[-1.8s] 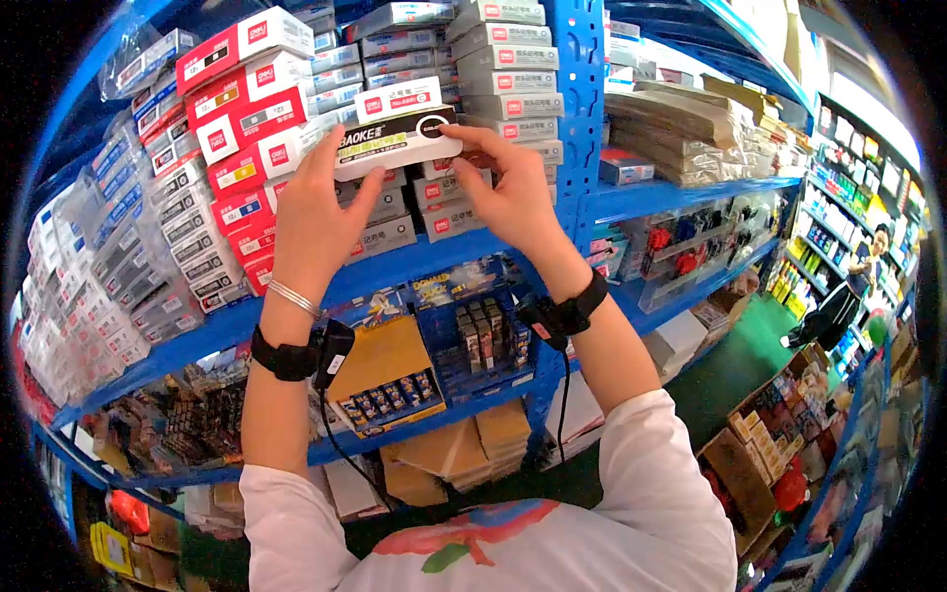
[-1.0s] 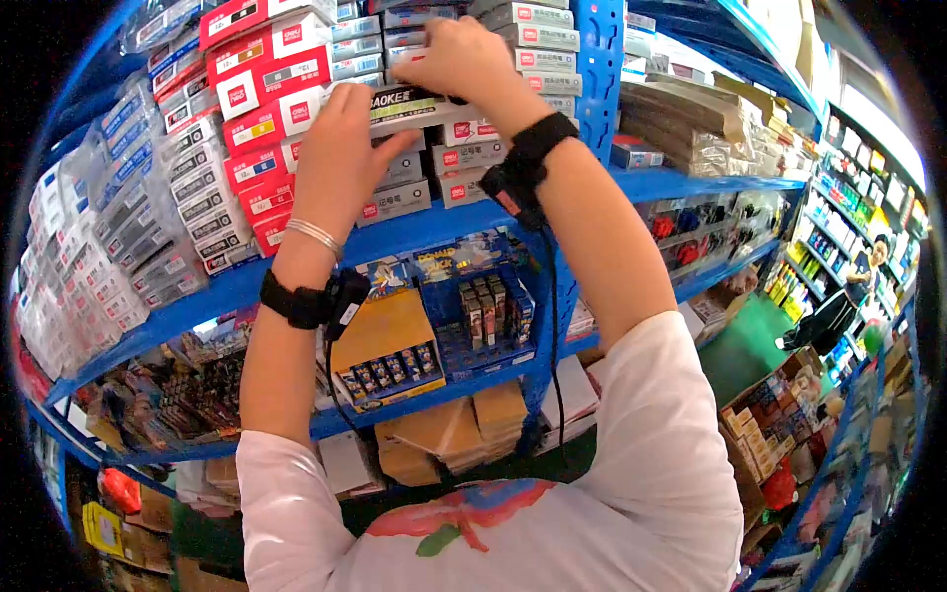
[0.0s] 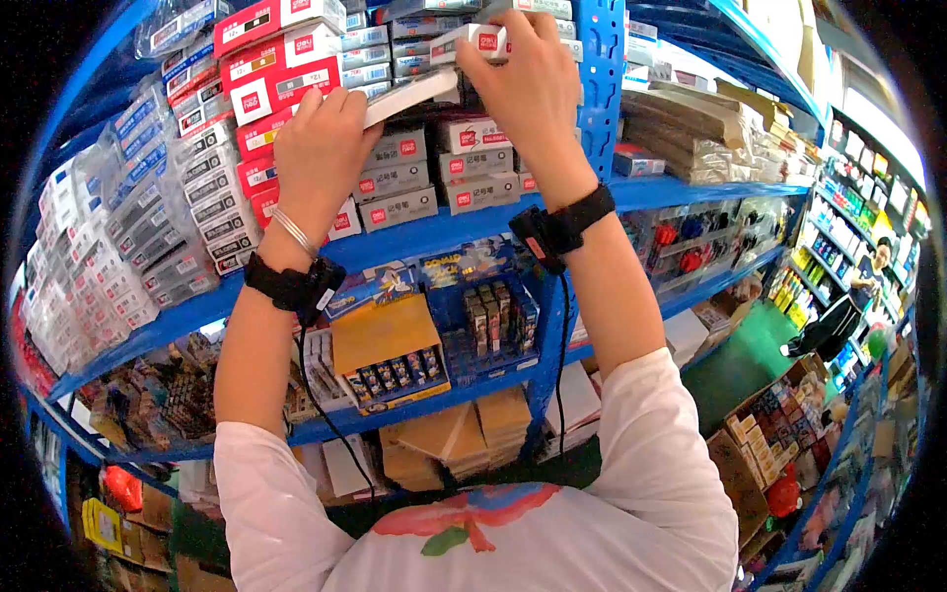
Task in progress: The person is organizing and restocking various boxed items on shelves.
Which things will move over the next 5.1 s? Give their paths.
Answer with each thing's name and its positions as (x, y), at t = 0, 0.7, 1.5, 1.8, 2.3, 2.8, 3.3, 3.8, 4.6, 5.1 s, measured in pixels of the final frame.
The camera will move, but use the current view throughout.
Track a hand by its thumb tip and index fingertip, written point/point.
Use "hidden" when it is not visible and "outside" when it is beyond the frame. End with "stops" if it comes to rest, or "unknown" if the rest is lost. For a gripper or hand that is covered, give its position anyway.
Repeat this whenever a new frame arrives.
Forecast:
black, white and green Baoke pen box: (405, 98) (422, 114) (422, 90) (428, 105) (432, 100) (398, 103) (399, 95) (413, 104) (431, 88) (441, 82)
red and white Deli marker box: (471, 43) (489, 57) (504, 73) (498, 75) (501, 80) (494, 77) (495, 77) (496, 77) (501, 75) (505, 77)
left hand: (373, 129)/(360, 103) (412, 123)/(419, 80) (384, 93)/(416, 52) (403, 120)/(426, 82) (389, 114)/(433, 78) (405, 120)/(439, 95) (410, 113)/(437, 88) (420, 120)/(439, 103) (408, 93)/(411, 71) (393, 101)/(431, 62)
right hand: (466, 47)/(494, 27) (502, 84)/(504, 40) (517, 100)/(522, 62) (510, 101)/(516, 58) (511, 113)/(514, 70) (503, 104)/(511, 69) (505, 104)/(516, 73) (509, 96)/(525, 61) (516, 92)/(541, 58) (523, 96)/(552, 63)

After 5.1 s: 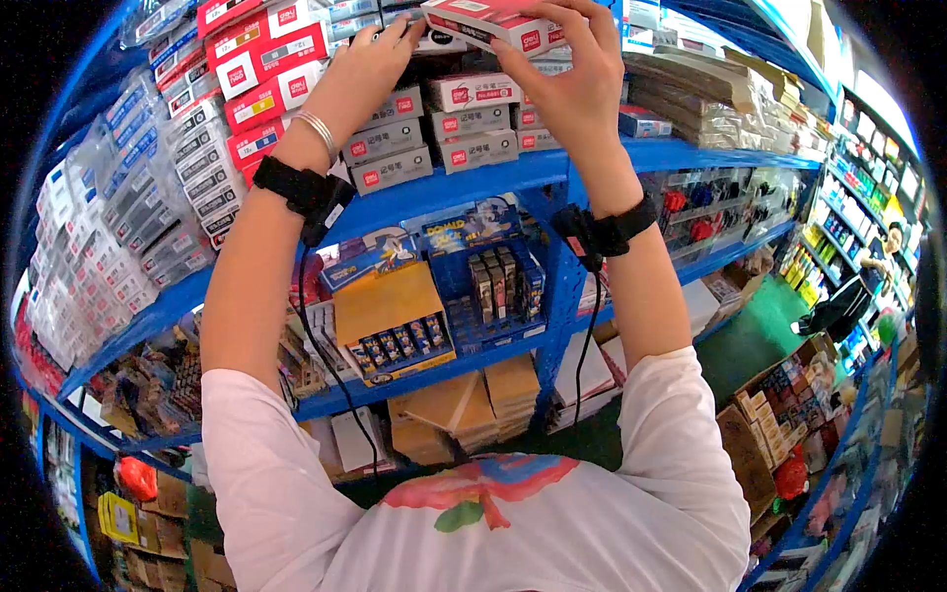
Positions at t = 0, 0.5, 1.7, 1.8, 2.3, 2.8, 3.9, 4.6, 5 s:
black, white and green Baoke pen box: (431, 41) (426, 38) (431, 43) (434, 44) (434, 44) (427, 42) (262, 41) (407, 25) (389, 30)
red and white Deli marker box: (488, 24) (488, 19) (503, 34) (504, 33) (504, 36) (501, 36) (441, 44) (479, 91) (479, 91)
left hand: (382, 64)/(419, 23) (400, 49)/(405, 21) (392, 49)/(410, 28) (400, 50)/(422, 32) (407, 47)/(460, 9) (403, 53)/(409, 33) unknown
right hand: (511, 44)/(539, 9) (509, 29)/(538, 3) (526, 40)/(559, 15) (527, 42)/(561, 18) (526, 47)/(559, 22) (522, 50)/(558, 25) (437, 64)/(475, 27) (448, 59)/outside (421, 27)/outside

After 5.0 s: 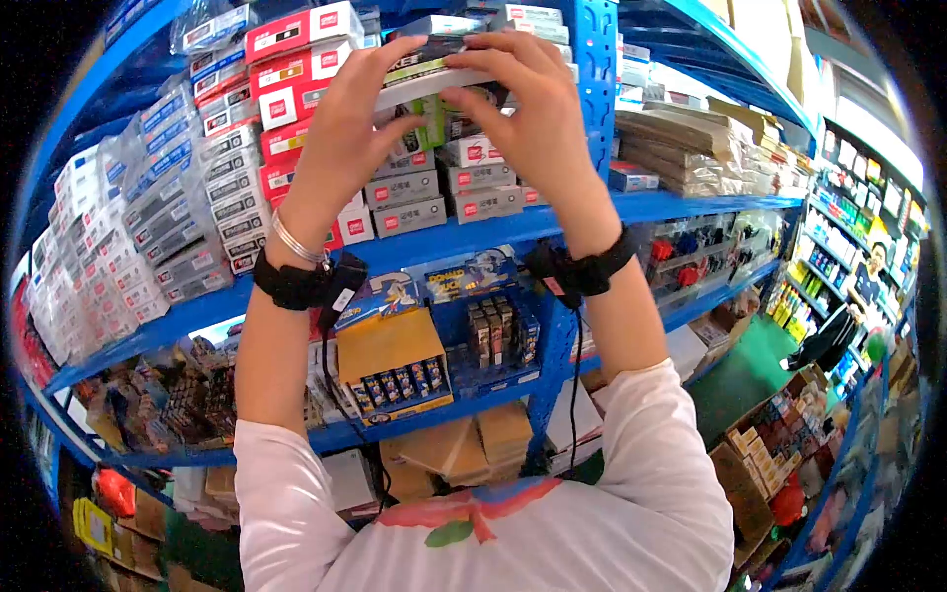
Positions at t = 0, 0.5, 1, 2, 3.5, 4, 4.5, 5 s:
black, white and green Baoke pen box: (432, 92) (410, 105) (416, 110) (431, 96) (437, 87) (437, 87) (419, 114) (393, 115)
left hand: (419, 116)/(427, 41) (394, 92)/(395, 57) (412, 106)/(421, 59) (424, 105)/(384, 28) (379, 85)/(345, 40) (404, 92)/(376, 48) (399, 128)/(417, 89) (258, 128)/(238, 97)
right hand: (458, 93)/(461, 63) (447, 70)/(443, 55) (461, 85)/(441, 53) (450, 65)/(440, 52) (446, 71)/(473, 50) (472, 68)/(482, 55) (427, 102)/(436, 72) (390, 93)/(416, 56)

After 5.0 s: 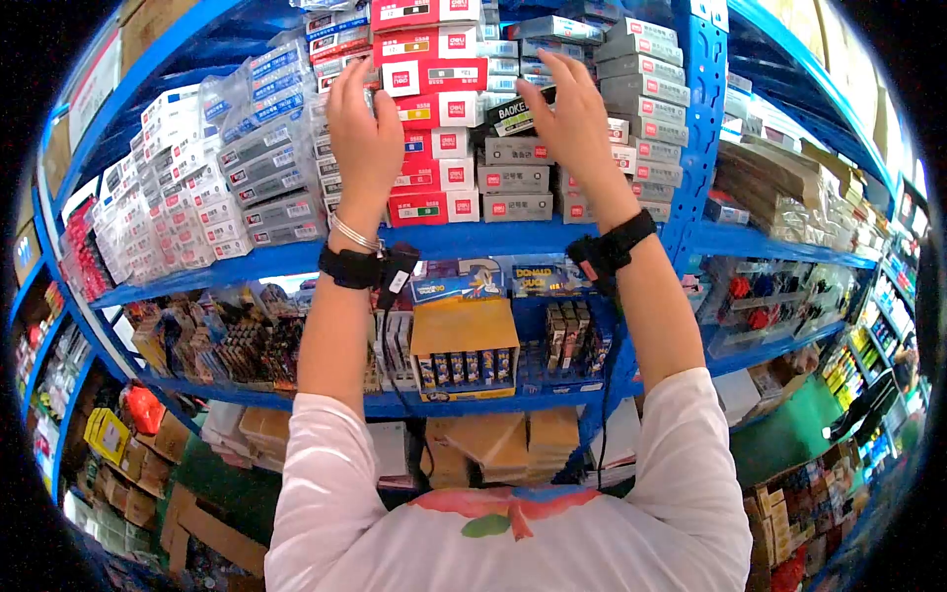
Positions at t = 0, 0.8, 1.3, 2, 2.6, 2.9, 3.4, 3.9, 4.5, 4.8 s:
black, white and green Baoke pen box: (525, 111) (525, 111) (525, 111) (525, 111) (525, 111) (539, 108) (526, 115) (533, 81) (523, 91) (516, 117)
left hand: (383, 93)/(363, 60) (423, 109)/(388, 66) (486, 155)/(474, 99) (485, 170)/(478, 111) (485, 163)/(469, 106) (486, 156)/(471, 101) (514, 186)/(522, 151) (540, 187)/(540, 146) (502, 145)/(503, 113) (489, 123)/(497, 92)
right hand: (517, 86)/(544, 55) (491, 27)/(487, 28) (473, 14)/(456, 29) (468, 20)/(444, 36) outside (583, 97)/(561, 70) (554, 113)/(539, 83) (561, 88)/(573, 61) (553, 105)/(560, 100) (542, 124)/(533, 97)

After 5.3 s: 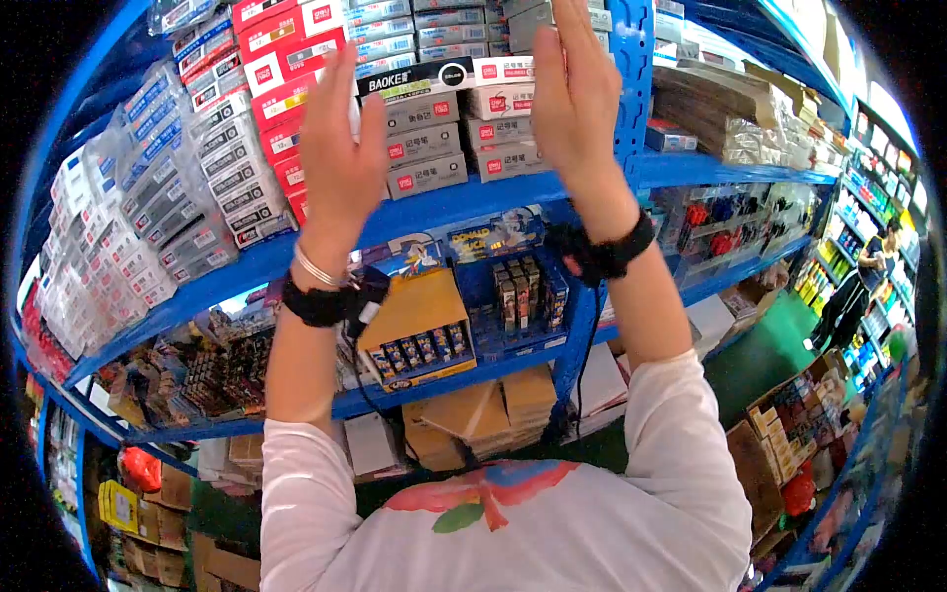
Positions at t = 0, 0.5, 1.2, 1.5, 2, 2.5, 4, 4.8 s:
left hand: (379, 93)/(356, 45) (517, 181)/(555, 149) (463, 182)/(440, 125) (469, 186)/(441, 127) (487, 153)/(447, 93) (490, 159)/(454, 94) (293, 59)/(339, 28) (175, 69)/(164, 39)
right hand: (535, 32)/outside (502, 212)/(532, 135) (500, 118)/(552, 71) (530, 110)/(588, 74) (536, 63)/(579, 27) (457, 22)/outside (341, 37)/outside (209, 56)/(211, 12)

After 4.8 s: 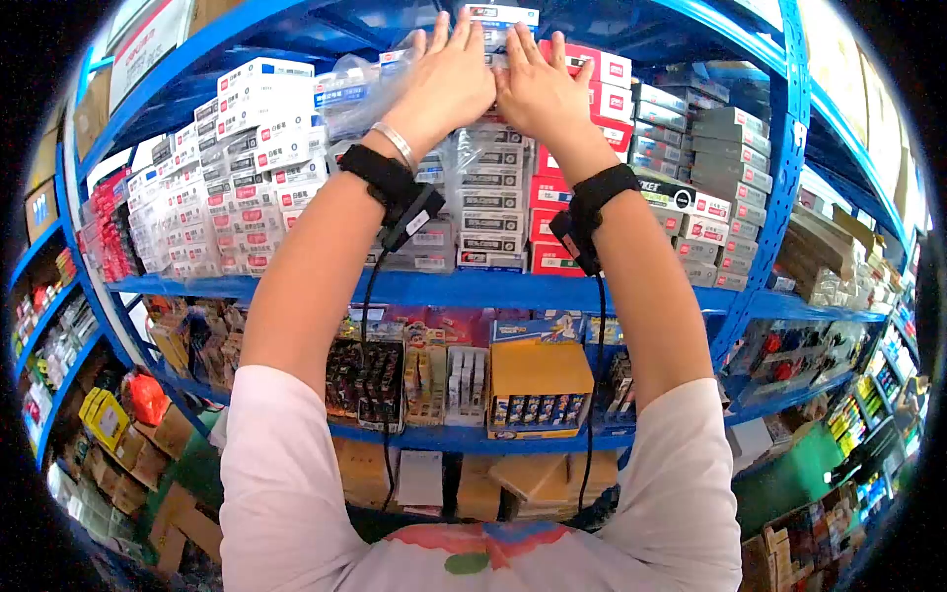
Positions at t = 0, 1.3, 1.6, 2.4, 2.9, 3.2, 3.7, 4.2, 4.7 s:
left hand: (483, 63)/(472, 21) (247, 107)/(203, 83) (290, 98)/(257, 68) (372, 175)/(350, 120) (360, 126)/(330, 97) (346, 139)/(325, 102) (223, 206)/(177, 181) (155, 227)/(128, 204) (157, 214)/(141, 192)
right hand: (500, 70)/(512, 28) (307, 207)/(301, 147) (353, 208)/(354, 152) (361, 192)/(374, 136) (348, 207)/(376, 147) (354, 213)/(367, 155) (310, 254)/(301, 198) (185, 216)/(176, 173) (192, 196)/(190, 158)

